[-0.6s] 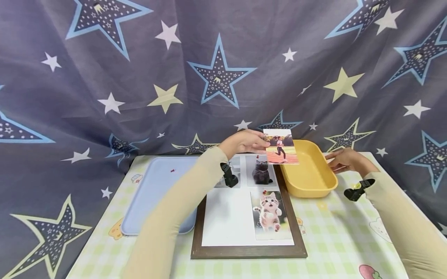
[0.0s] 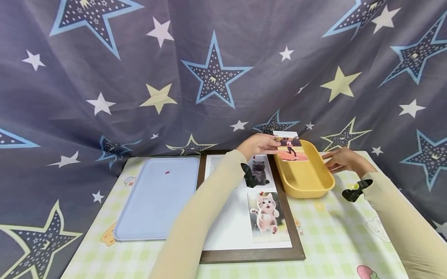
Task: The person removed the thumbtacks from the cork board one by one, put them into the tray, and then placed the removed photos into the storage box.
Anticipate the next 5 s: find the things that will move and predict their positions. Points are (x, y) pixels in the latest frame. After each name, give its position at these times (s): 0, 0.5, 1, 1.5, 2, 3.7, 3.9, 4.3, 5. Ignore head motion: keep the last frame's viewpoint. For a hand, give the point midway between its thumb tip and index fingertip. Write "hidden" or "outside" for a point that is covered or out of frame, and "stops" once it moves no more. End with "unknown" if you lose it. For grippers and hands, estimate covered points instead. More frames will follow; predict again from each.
photo of a runner on a track: (291, 146) (293, 150) (296, 152) (298, 157) (302, 164) (303, 171) stops
left hand: (272, 141) (276, 145) (279, 146) (284, 151) (287, 158) (286, 156) (285, 155) (285, 156) (288, 153)

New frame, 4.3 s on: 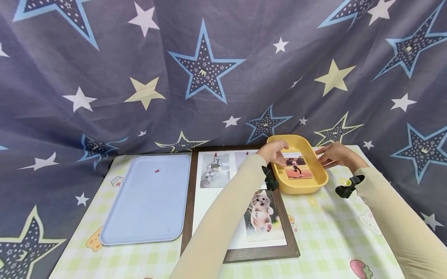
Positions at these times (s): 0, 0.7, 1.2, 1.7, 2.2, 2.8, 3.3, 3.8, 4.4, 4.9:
left hand: (278, 152) (282, 149) (262, 141) (225, 137) (207, 145) (206, 151) (206, 154) (208, 154) stops
right hand: (309, 157) (310, 157) (310, 156) (281, 131) (230, 146) (214, 167) (213, 170) stops

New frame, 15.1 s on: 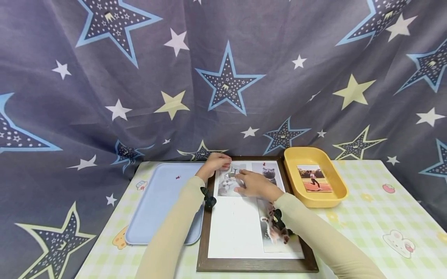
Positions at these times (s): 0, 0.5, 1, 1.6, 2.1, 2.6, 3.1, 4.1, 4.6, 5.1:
red thumbtack: (230, 160) (223, 158) (213, 160) (200, 166) (194, 171) (193, 171) (192, 173) (192, 176) stops
left hand: (226, 159) (218, 157) (208, 159) (196, 167) (187, 172) (188, 168) (185, 173) (186, 176) stops

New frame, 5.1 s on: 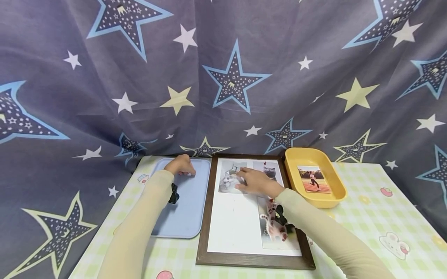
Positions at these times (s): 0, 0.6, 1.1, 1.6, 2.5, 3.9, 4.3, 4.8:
left hand: (188, 173) (189, 168) (203, 160) (211, 160) (216, 161) stops

